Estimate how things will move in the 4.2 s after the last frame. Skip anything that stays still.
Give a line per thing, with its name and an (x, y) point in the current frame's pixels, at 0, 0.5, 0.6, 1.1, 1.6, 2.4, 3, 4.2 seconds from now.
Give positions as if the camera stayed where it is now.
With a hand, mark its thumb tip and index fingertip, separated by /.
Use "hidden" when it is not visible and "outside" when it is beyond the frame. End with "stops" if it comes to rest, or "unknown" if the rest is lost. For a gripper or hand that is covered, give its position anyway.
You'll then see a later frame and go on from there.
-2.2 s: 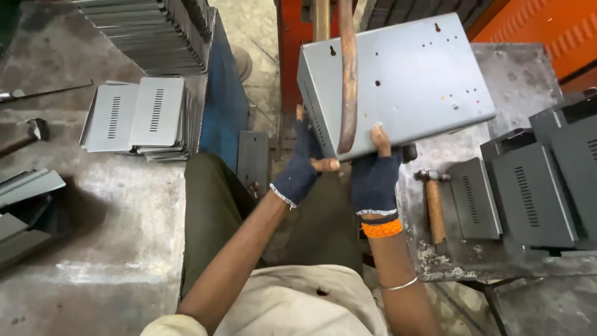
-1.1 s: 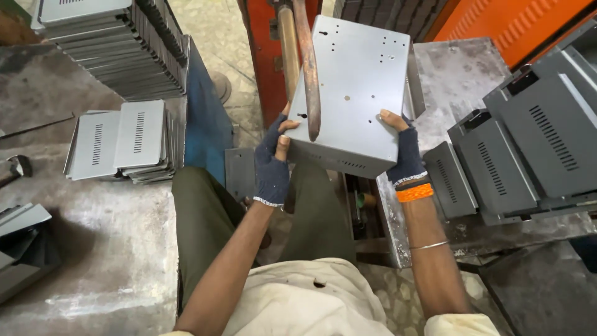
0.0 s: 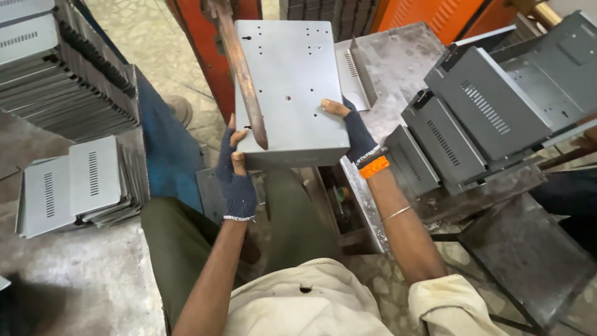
grey sheet-metal enclosure with vented ends: (289, 91) (290, 91) (290, 92) (288, 92) (286, 92) (297, 93) (300, 86) (263, 89)
left hand: (243, 148)/(252, 131) (235, 143)/(243, 129) (235, 142)/(244, 128) (229, 142)/(228, 128) (231, 148)/(233, 121) (236, 143)/(248, 126) (269, 157)/(248, 125) (236, 159)/(210, 128)
right hand: (328, 106)/(325, 96) (326, 111)/(330, 96) (327, 109)/(329, 94) (337, 107)/(324, 102) (340, 106)/(327, 104) (347, 110)/(336, 105) (346, 102)/(342, 96) (315, 110)/(307, 110)

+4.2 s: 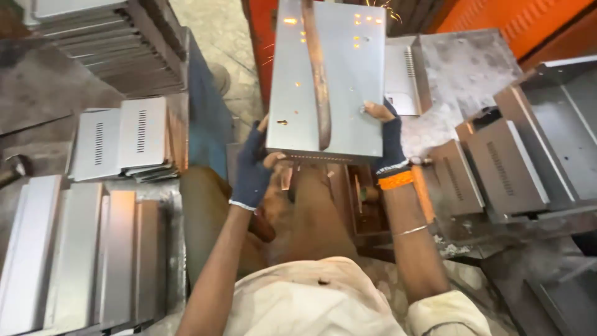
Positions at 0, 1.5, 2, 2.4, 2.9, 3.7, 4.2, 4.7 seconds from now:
grey sheet-metal enclosure with vented ends: (328, 82) (338, 155) (376, 123) (388, 122) (388, 122) (379, 111) (389, 129) (308, 191)
left hand: (293, 153)/(273, 116) (319, 123)/(294, 108) (322, 137)/(303, 101) (325, 150)/(313, 109) (324, 149)/(312, 108) (308, 128)/(302, 92) (271, 112)/(309, 99) (231, 166)/(263, 151)
right hand: (372, 111)/(363, 109) (363, 129)/(378, 111) (356, 98)/(365, 108) (358, 104)/(370, 114) (357, 108)/(368, 116) (353, 98)/(361, 101) (355, 106)/(368, 126) (373, 162)/(366, 184)

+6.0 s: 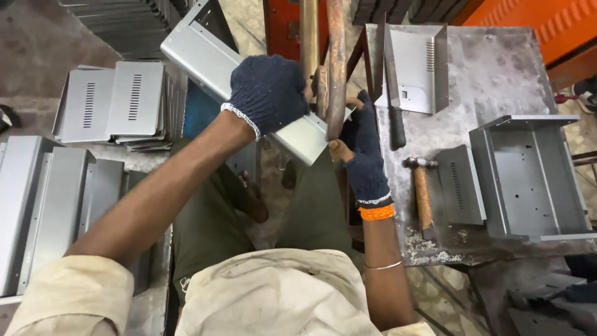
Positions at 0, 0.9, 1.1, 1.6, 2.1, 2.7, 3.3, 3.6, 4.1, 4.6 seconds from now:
grey sheet-metal enclosure with vented ends: (254, 89) (255, 88) (256, 78) (252, 95) (267, 174) (287, 218) (276, 220) (293, 223) (288, 215) (253, 163)
ball-peen hammer with light wooden handle: (423, 192) (423, 192) (423, 192) (423, 192) (423, 201) (374, 223) (381, 252) (383, 248) (399, 219) (413, 194)
left hand: (303, 92)/(295, 88) (302, 93)/(296, 90) (301, 102)/(295, 96) (310, 84)/(294, 83) (299, 146)/(288, 153) (305, 159)/(295, 173) (295, 152)/(290, 168) (305, 153)/(300, 169) (304, 148)/(297, 166) (301, 120)/(290, 128)
right hand: (331, 145)/(345, 102) (325, 145)/(344, 107) (325, 149)/(344, 106) (371, 116)/(350, 86) (396, 167)/(437, 156) (375, 210)/(373, 195) (387, 251)/(380, 235) (391, 246)/(384, 234) (396, 213)/(403, 200) (360, 154)/(364, 124)

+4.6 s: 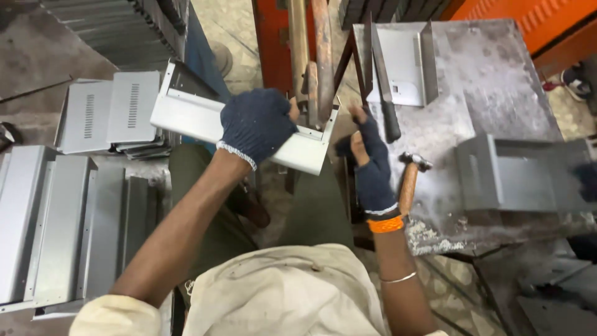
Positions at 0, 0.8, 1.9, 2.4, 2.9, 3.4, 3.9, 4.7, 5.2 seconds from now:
grey sheet-metal enclosure with vented ends: (243, 123) (227, 19) (408, 233) (521, 178) (335, 266) hidden hidden hidden hidden
grey folded sheet-metal chassis with keyholes: (21, 224) (21, 224) (21, 224) (21, 224) (21, 224) outside outside (222, 98) (219, 94)
small grey vented end panel: (133, 106) (133, 106) (133, 106) (133, 106) (133, 106) (133, 106) (133, 106) (133, 106) (134, 92)
left hand: (292, 107)/(283, 118) (300, 80)/(288, 83) (422, 286)/(427, 248) unknown
right hand: (350, 136)/(352, 107) (365, 101)/(334, 80) (515, 195)/(487, 218) (482, 179)/(501, 188) (371, 169)/(385, 163) (158, 216)/(145, 196) (34, 186)/outside (226, 135)/(251, 114) (226, 129)/(256, 111)

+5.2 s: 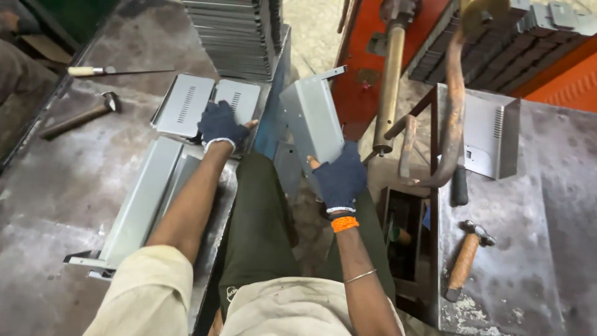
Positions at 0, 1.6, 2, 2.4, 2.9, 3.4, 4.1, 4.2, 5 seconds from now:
grey folded sheet-metal chassis with keyholes: (312, 126) (591, 207) (475, 185) (465, 192) (461, 188) (490, 163) (487, 148) (485, 146) (491, 153)
small grey vented end panel: (235, 105) (314, 161) (330, 174) (361, 188) (366, 183) (389, 156) (394, 141) (392, 140) (393, 157)
left hand: (256, 126)/(222, 108) (311, 161)/(339, 161) (322, 177)/(340, 178) (354, 183)/(359, 188) (359, 176)/(366, 174) (401, 205)/(377, 152) (410, 202)/(379, 132) (407, 199)/(375, 132) (395, 185)/(373, 136)
right hand: (309, 159)/(340, 150) (578, 241)/(571, 213) (460, 216)/(457, 211) (433, 233)/(431, 217) (423, 229)/(428, 210) (455, 171)/(464, 176) (463, 178)/(462, 169) (464, 178)/(460, 165) (469, 186)/(470, 177)

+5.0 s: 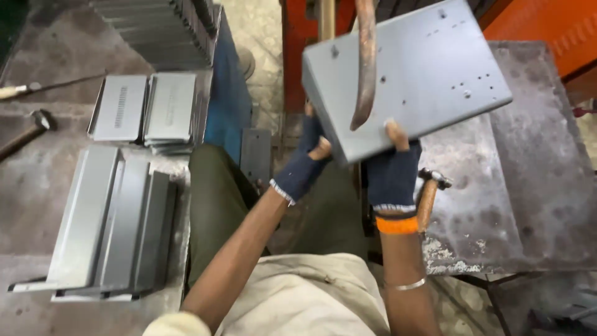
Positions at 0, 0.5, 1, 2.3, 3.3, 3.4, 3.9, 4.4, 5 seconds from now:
grey folded sheet-metal chassis with keyholes: (409, 82) (401, 92) (402, 83) (404, 67) (352, 65) (350, 61) (333, 52) (371, 113) (395, 117)
small grey vented end panel: (322, 107) (367, 164) (374, 154) (395, 147) (326, 141) (325, 140) (300, 128) (332, 141) (324, 120)
left hand: (330, 135)/(303, 91) (320, 120)/(336, 107) (323, 119)/(338, 111) (363, 135)/(348, 96) (281, 120)/(279, 101) (281, 121)/(278, 102) (257, 99)/(256, 87) (329, 121)/(303, 121) (341, 123)/(328, 77)
right hand: (398, 121)/(399, 112) (433, 129)/(421, 125) (442, 118)/(434, 112) (453, 94)/(444, 91) (394, 97)/(384, 92) (393, 97)/(382, 92) (372, 95)/(358, 86) (399, 143)/(408, 132) (369, 98)/(380, 99)

